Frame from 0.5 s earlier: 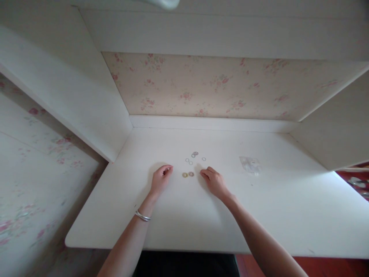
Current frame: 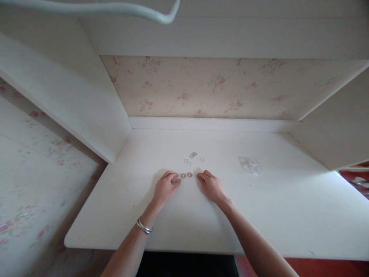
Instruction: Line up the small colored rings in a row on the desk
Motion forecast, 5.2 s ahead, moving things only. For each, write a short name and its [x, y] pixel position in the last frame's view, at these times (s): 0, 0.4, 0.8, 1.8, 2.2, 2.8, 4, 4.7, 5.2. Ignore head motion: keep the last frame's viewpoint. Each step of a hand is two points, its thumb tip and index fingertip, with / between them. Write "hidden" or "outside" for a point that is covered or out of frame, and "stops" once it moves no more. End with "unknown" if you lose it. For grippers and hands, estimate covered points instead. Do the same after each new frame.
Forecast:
left hand: [179, 179]/[179, 176] [183, 178]/[182, 177] [182, 177]/[182, 177] [187, 177]/[188, 177] [186, 178]/[188, 178] [181, 175]/[184, 174] [184, 176]/[185, 175] [181, 174]/[182, 173] [184, 168]/[185, 167]
right hand: [200, 177]/[197, 178] [199, 177]/[196, 177] [200, 177]/[196, 177] [201, 176]/[198, 177] [201, 176]/[197, 177] [196, 180]/[194, 171] [198, 176]/[195, 172] [198, 178]/[194, 176] [203, 173]/[200, 173]

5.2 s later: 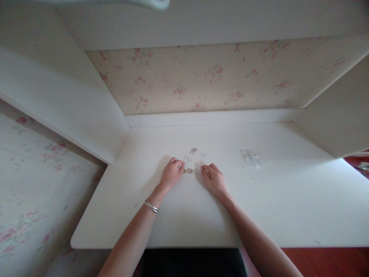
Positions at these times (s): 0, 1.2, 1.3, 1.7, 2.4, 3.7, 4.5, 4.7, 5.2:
pale green ring: [190, 160] [197, 169] [197, 170] stops
left hand: [184, 165]/[185, 165] [193, 170]/[196, 173] [193, 171]/[196, 174] [178, 160]/[180, 161] [168, 173]/[171, 173] stops
right hand: [204, 169]/[200, 169] [210, 166]/[206, 167] [210, 166]/[206, 166] [207, 168]/[203, 168] [198, 170]/[196, 172] [201, 168]/[199, 170] [193, 155]/[191, 155] [192, 155]/[192, 157] [197, 154]/[195, 156]

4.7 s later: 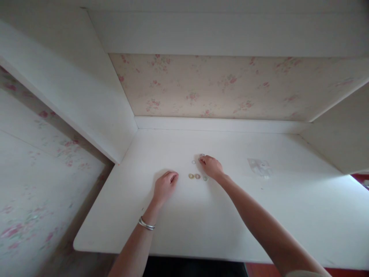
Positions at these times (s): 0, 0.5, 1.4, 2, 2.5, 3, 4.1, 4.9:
right hand: [201, 160]/[201, 163] [206, 160]/[204, 161] [207, 165]/[206, 168] [204, 162]/[204, 166] [210, 181]/[207, 181] [208, 181]/[206, 182] [212, 174]/[209, 175] [214, 166]/[212, 168]

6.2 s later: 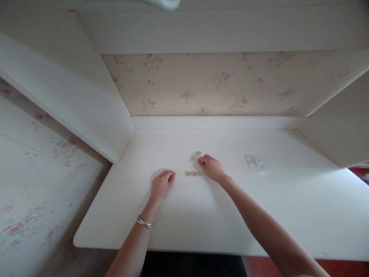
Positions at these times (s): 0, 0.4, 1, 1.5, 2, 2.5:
thin silvery ring: [193, 158] [198, 159] [208, 167] [206, 172] stops
right hand: [201, 162]/[198, 162] [200, 160]/[200, 164] [209, 169]/[209, 171] [209, 174]/[207, 176] stops

